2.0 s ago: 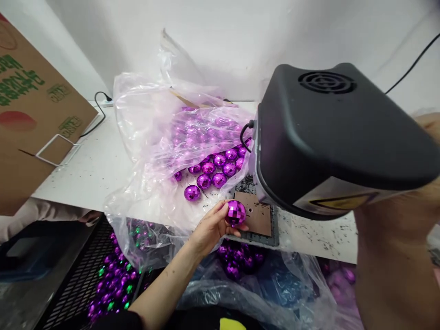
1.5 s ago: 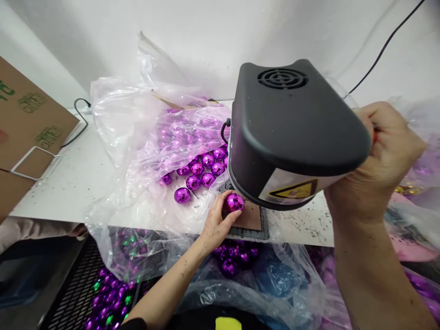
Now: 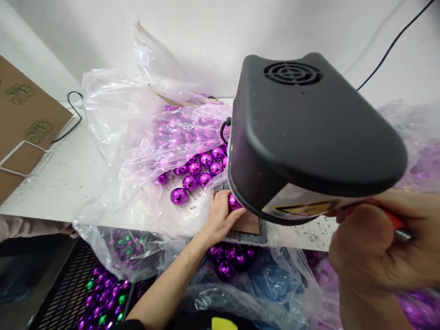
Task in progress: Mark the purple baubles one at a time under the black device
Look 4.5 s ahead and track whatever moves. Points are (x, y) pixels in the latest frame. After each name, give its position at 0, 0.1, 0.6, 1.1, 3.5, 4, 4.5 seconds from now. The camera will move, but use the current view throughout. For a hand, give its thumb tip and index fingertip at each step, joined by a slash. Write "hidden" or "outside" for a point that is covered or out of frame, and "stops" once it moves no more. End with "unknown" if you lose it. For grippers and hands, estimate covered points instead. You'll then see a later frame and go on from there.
purple faceted bauble: (235, 201) (217, 198) (236, 205) (241, 208) (239, 215) hidden hidden
purple faceted bauble: (179, 196) (179, 196) (179, 196) (179, 196) (179, 196) (178, 196) (208, 207)
red-handled press lever: (385, 221) (384, 217) (387, 207) (402, 188) hidden hidden hidden
left hand: (242, 209)/(238, 197) (226, 204)/(221, 190) (242, 213)/(240, 203) (250, 215)/(246, 203) (246, 226)/(243, 206) (182, 201)/(181, 186) (203, 203)/(208, 192)
right hand: (351, 201)/(331, 195) (360, 200)/(327, 195) (360, 188)/(331, 188) (368, 166)/(343, 173) unknown

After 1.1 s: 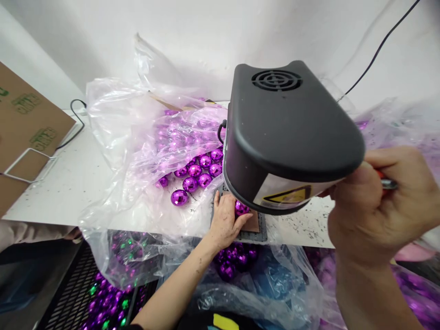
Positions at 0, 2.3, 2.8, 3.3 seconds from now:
purple faceted bauble: (179, 198) (179, 198) (180, 197) (209, 206)
left hand: (250, 213)/(246, 202) (246, 224)/(242, 205) (184, 202)/(182, 187) (204, 203)/(209, 192)

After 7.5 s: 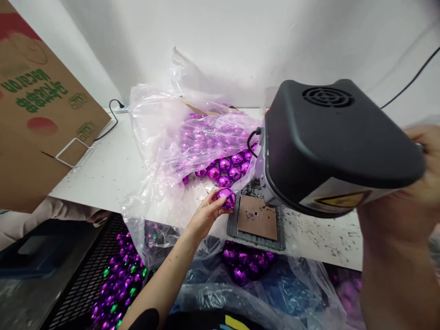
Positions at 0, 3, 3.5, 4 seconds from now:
purple faceted bauble: (226, 199) (256, 248) hidden hidden
purple faceted bauble: (224, 182) (224, 182) (225, 182) (227, 196)
left hand: (227, 196)/(227, 190) (267, 265)/(263, 230) (228, 187)/(228, 175) (221, 191)/(225, 193)

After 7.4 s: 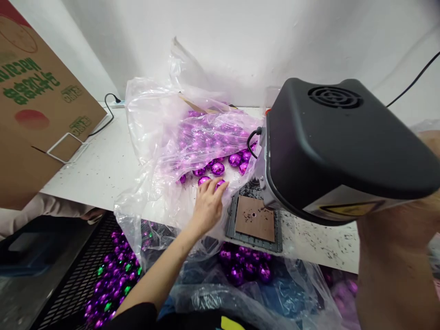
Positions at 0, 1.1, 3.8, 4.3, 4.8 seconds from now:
purple faceted bauble: (220, 185) (246, 208) (255, 236) hidden hidden
purple faceted bauble: (204, 182) (204, 182) (204, 182) (204, 182) (235, 212)
left hand: (221, 198)/(231, 184) (252, 217)/(251, 198) (266, 247)/(261, 224) (212, 182)/(208, 178) (230, 203)/(237, 200)
right hand: (407, 140)/(380, 160) (421, 134)/(372, 160) (406, 145)/(377, 157) unknown

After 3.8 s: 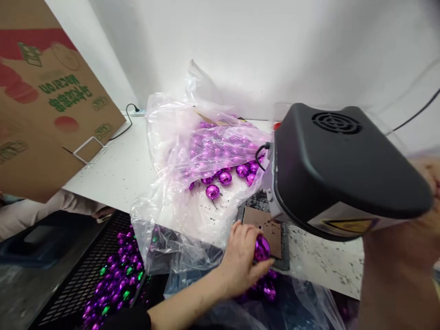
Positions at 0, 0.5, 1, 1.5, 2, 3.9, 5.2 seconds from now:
purple faceted bauble: (212, 192) (212, 189) (240, 221) (252, 224) (254, 217) (265, 226) hidden
left hand: (271, 260)/(267, 236) (219, 190)/(215, 185) (237, 212)/(243, 210) (259, 230)/(254, 214) (260, 223)/(257, 210) (271, 233)/(268, 216) (232, 199)/(236, 197)

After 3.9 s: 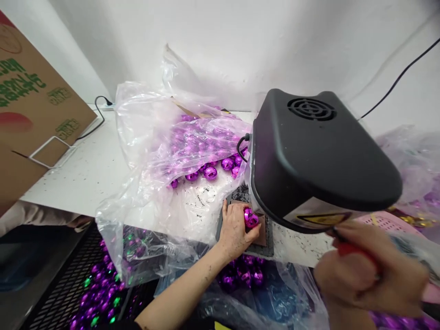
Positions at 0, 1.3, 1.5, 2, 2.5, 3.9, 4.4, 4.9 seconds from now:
purple faceted bauble: (210, 171) (210, 171) (211, 173) (232, 214) (241, 210) (250, 217) stops
red-handled press lever: hidden (388, 171) (387, 169) (392, 171) (394, 171) hidden (328, 260) hidden
left hand: (256, 224)/(252, 209) (216, 195)/(220, 193) (215, 178)/(215, 167) (233, 207)/(233, 202) (246, 216)/(243, 203) (257, 226)/(253, 210) (258, 226)/(253, 213) (256, 224)/(253, 208)

